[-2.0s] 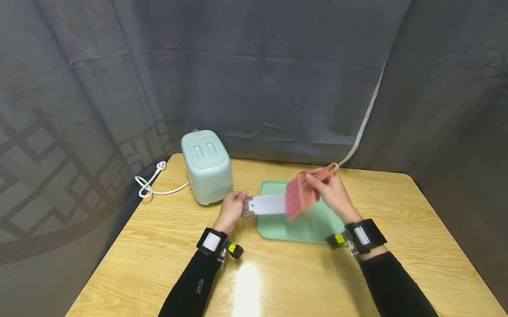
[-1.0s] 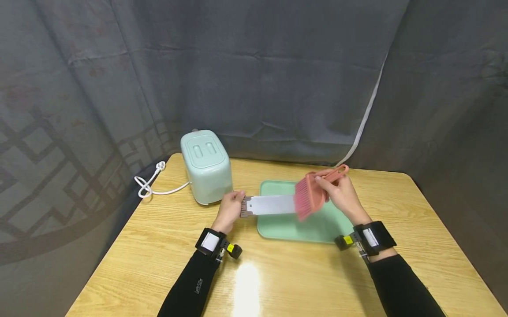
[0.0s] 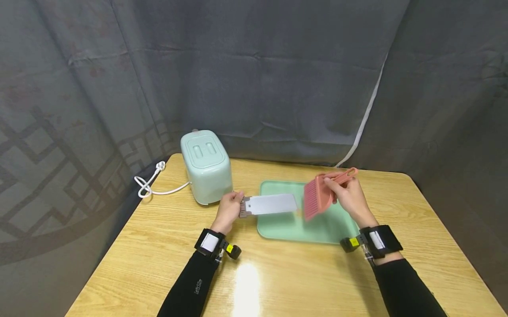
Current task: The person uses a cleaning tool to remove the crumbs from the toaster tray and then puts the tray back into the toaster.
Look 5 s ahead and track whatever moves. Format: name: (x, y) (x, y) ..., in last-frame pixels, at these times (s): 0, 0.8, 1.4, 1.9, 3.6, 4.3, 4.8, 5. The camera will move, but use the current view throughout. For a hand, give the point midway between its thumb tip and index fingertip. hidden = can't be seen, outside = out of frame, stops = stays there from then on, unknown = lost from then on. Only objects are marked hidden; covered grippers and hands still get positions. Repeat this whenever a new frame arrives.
pink hand brush: (324, 191) (341, 194) (388, 201) (389, 209) (388, 225) stops
gray metal crumb tray: (269, 204) (268, 204) (265, 204) (266, 204) (266, 202) (272, 196) (275, 191) (274, 190)
left hand: (246, 197) (245, 199) (243, 201) (243, 202) (244, 202) (253, 201) (259, 200) (260, 204)
right hand: (329, 177) (351, 185) (401, 197) (402, 207) (392, 236) (287, 224) (271, 214) (273, 214)

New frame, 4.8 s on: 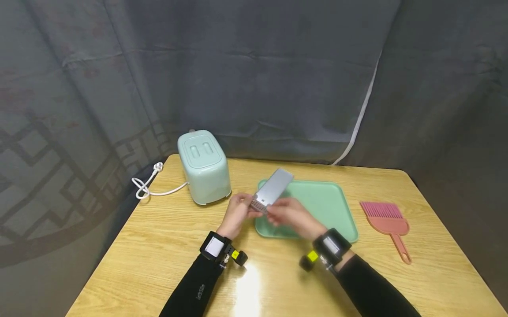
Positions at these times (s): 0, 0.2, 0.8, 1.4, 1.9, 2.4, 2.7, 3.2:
gray metal crumb tray: (272, 189) (271, 189) (261, 194) (244, 211) (234, 220) (228, 218) (223, 214) (221, 209)
left hand: (257, 199) (258, 203) (260, 219) (250, 237) (241, 244) (232, 241) (225, 234) (201, 196)
right hand: (269, 213) (271, 213) (274, 215) (263, 226) (253, 232) (245, 229) (239, 224) (236, 218)

